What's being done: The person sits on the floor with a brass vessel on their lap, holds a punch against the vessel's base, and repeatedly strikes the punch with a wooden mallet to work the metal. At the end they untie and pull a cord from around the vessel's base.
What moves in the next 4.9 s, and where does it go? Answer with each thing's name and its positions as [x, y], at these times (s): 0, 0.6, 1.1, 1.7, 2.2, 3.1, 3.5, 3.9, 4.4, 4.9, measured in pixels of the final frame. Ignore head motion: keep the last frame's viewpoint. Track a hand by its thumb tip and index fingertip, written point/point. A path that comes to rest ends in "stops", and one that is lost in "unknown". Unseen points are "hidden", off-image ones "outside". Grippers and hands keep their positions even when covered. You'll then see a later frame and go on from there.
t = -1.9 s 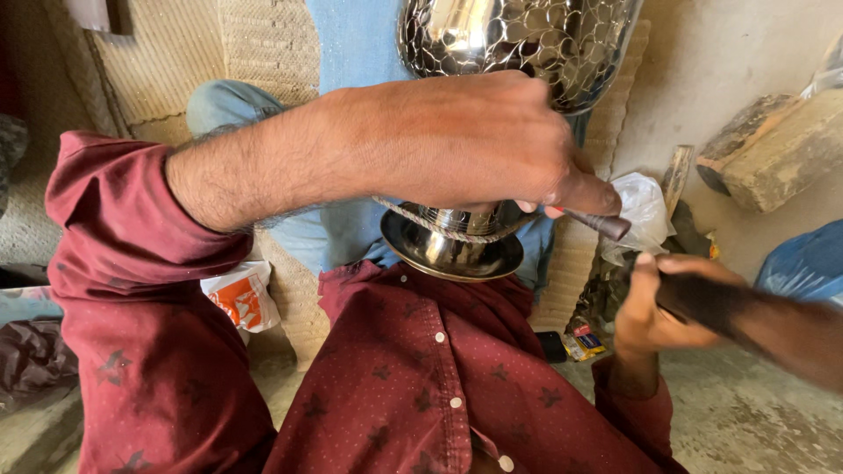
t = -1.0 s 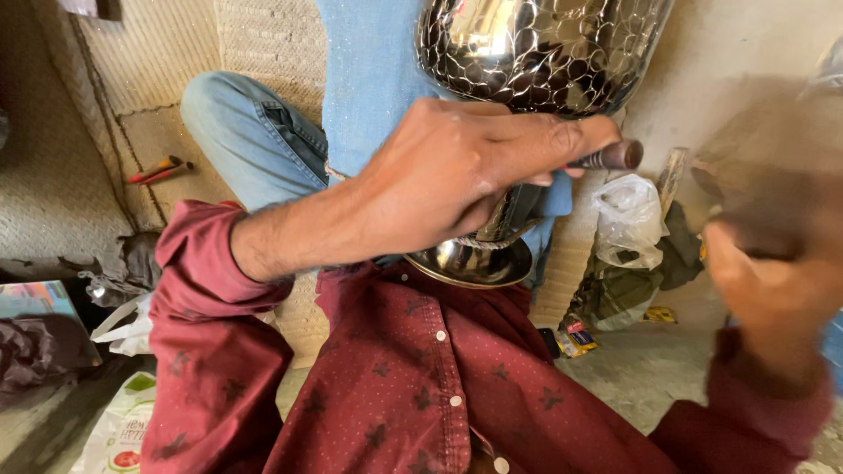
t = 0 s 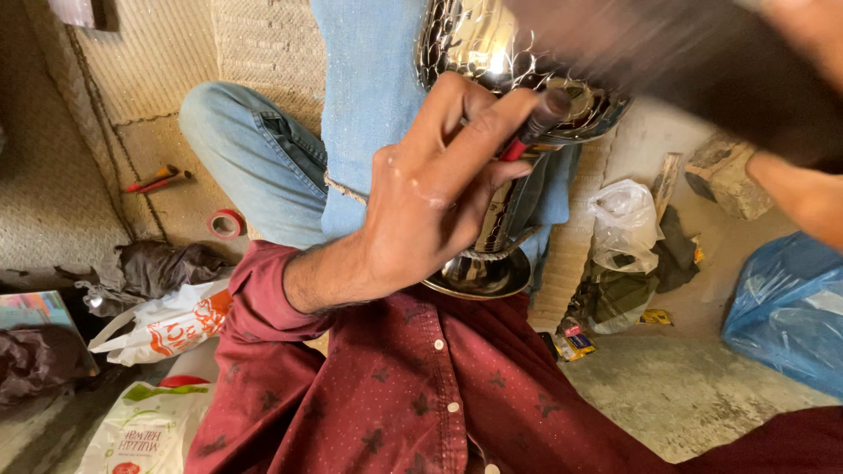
metal punch with red band: [529, 129] [479, 134] [504, 133] [579, 141] [588, 176] [596, 182] [594, 205] [585, 195] [589, 203] [575, 208]
dark wooden mallet: [698, 66] [820, 10] [704, 53] outside [810, 208] [745, 259] [777, 310] [687, 234] [782, 296] [711, 259]
left hand: [511, 162]/[527, 100] [499, 162]/[475, 110] [515, 163]/[499, 91] [544, 174]/[615, 99] [484, 176]/[630, 144] [528, 186]/[649, 169] [516, 185]/[641, 181] [499, 183]/[629, 183] [505, 187]/[630, 180] [496, 176]/[608, 184]
right hand: [760, 132]/[776, 126] [760, 130]/[778, 107] [764, 135]/[783, 90] [795, 235]/[812, 228] [715, 231]/[783, 199] [673, 246]/[777, 258] [692, 259]/[772, 269] [700, 254]/[768, 246] [710, 259]/[832, 269] [687, 243]/[727, 248]

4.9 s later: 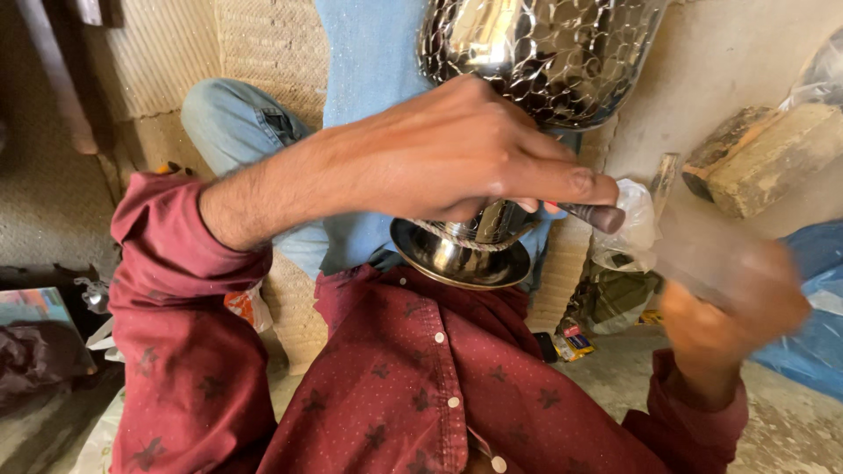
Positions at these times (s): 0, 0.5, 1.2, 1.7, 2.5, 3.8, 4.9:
metal punch with red band: [577, 211] [485, 168] [548, 190] [497, 177] [540, 192] [566, 227] [549, 266]
dark wooden mallet: [711, 263] [684, 298] [685, 236] [696, 241] [707, 247] [629, 227] [595, 281]
left hand: [499, 180]/[609, 188] [493, 191]/[499, 154] [526, 216]/[574, 159] [499, 203]/[513, 142] [525, 215]/[576, 153] [499, 231]/[615, 216] [512, 252]/[602, 270]
right hand: [687, 247]/[727, 252] [562, 238]/[688, 255] [586, 244]/[674, 211] [616, 237]/[721, 207] [635, 242]/[758, 211] [622, 261]/[671, 254] [579, 283]/[633, 293]

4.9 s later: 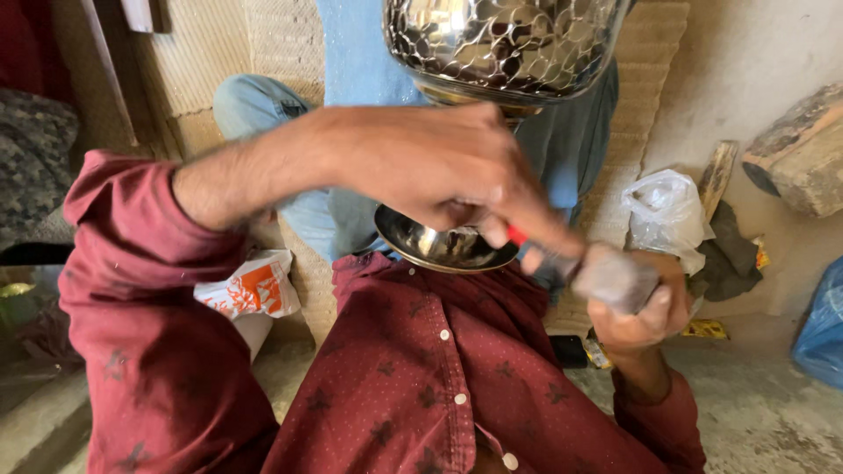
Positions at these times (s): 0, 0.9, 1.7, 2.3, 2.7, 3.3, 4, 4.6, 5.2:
metal punch with red band: [540, 253] [566, 219] [463, 148] [502, 150] [531, 173] [509, 142] [543, 156] [555, 180] [559, 201]
dark wooden mallet: [616, 279] [645, 240] [782, 135] [671, 111] [681, 144] [665, 138] [672, 140] [712, 166] [657, 235]
left hand: [503, 238]/[597, 258] [490, 211]/[611, 202] [476, 176]/[452, 118] [490, 179]/[507, 113] [486, 194]/[557, 147] [492, 162]/[520, 109] [502, 175]/[574, 125] [497, 197]/[582, 159] [485, 204]/[605, 186]
right hand: [601, 282]/[658, 293] [625, 255]/[673, 241] [714, 171]/[770, 124] [704, 194]/[730, 93] [669, 221]/[711, 164] [673, 197]/[725, 156] [652, 198]/[675, 172] [624, 223]/[707, 165] [594, 249]/[650, 238]

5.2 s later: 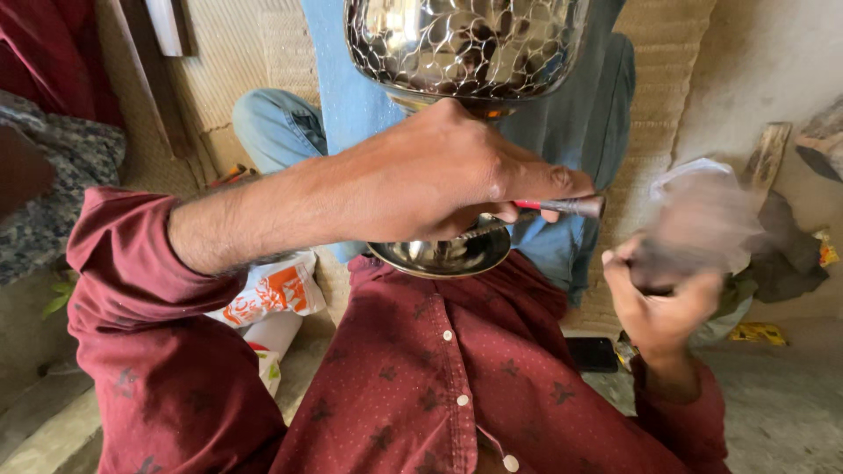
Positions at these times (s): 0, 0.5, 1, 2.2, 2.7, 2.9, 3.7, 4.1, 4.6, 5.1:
metal punch with red band: [553, 205] [566, 213] [555, 228] [412, 151] [438, 174] [440, 183] [416, 181] [432, 185] [458, 167] [486, 186]
dark wooden mallet: [688, 237] [705, 224] [647, 259] [670, 134] [832, 70] [688, 71] [564, 85] [551, 118] [583, 94] [792, 107]
left hand: [477, 209]/[601, 188] [522, 200]/[617, 195] [511, 209]/[607, 224] [440, 189]/[400, 119] [448, 196]/[436, 139] [449, 203]/[441, 154] [450, 201]/[396, 172] [455, 204]/[425, 170] [457, 196]/[454, 137] [464, 209]/[497, 153]
right hand: [617, 252]/[678, 240] [611, 253]/[708, 233] [619, 257]/[670, 267] [680, 181]/[765, 123] [731, 153]/[732, 142] [705, 188]/[674, 166] [733, 137]/[657, 52] [691, 188]/[627, 77] [664, 179]/[642, 53] [694, 184]/[717, 194]

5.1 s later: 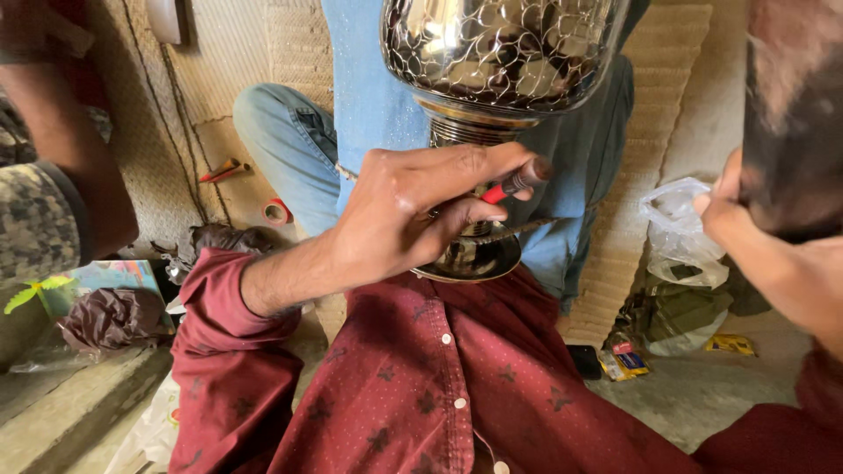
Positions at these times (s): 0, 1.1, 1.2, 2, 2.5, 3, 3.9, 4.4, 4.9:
metal punch with red band: [508, 186] [564, 213] [564, 231] [558, 242] [555, 252] [570, 202] [532, 137] [538, 136] [577, 165]
dark wooden mallet: [794, 125] [661, 244] [667, 252] [620, 261] [616, 269] [676, 300] [724, 186] [751, 221] [713, 135]
left hand: [482, 209]/[525, 152] [517, 220]/[613, 202] [519, 232]/[619, 223] [514, 249]/[607, 242] [517, 264]/[603, 260] [508, 201]/[608, 191] [515, 165]/[540, 106] [503, 161]/[554, 107] [493, 187]/[592, 134]
right hand: [698, 194]/[720, 205] [597, 267]/[644, 251] [597, 267]/[649, 254] [597, 275]/[652, 272] [596, 271]/[653, 271] [594, 271]/[657, 264] [636, 218]/[710, 191] [698, 203]/[720, 204] [636, 199]/[695, 165]

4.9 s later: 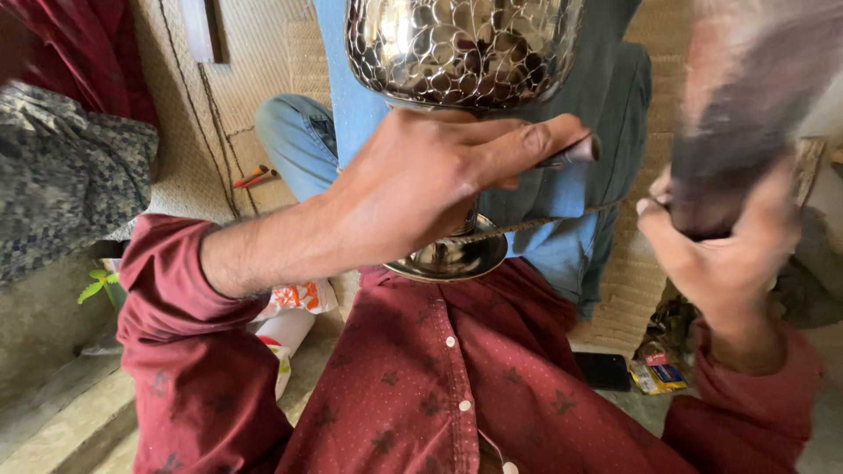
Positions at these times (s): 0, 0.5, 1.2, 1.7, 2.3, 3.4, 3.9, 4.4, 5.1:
metal punch with red band: [560, 157] [561, 179] [541, 153] [581, 195] [575, 196] [435, 124] [453, 148] [464, 124] [473, 124]
dark wooden mallet: [738, 118] [737, 162] [640, 149] [708, 212] [742, 253] [676, 83] [595, 109] [627, 102] [699, 85]
left hand: [475, 184]/[570, 122] [470, 183]/[590, 145] [487, 168]/[557, 110] [511, 184]/[607, 160] [508, 186]/[596, 162] [468, 143]/[426, 93] [467, 151]/[430, 126] [473, 148]/[450, 91] [473, 140]/[467, 81]
right hand: [651, 195]/[715, 154] [650, 211]/[764, 151] [646, 234]/[699, 175] [609, 245]/[703, 224] [641, 250]/[758, 231] [763, 186]/[791, 91] [730, 179]/[727, 119] [759, 180]/[757, 116] [725, 163]/[798, 68]

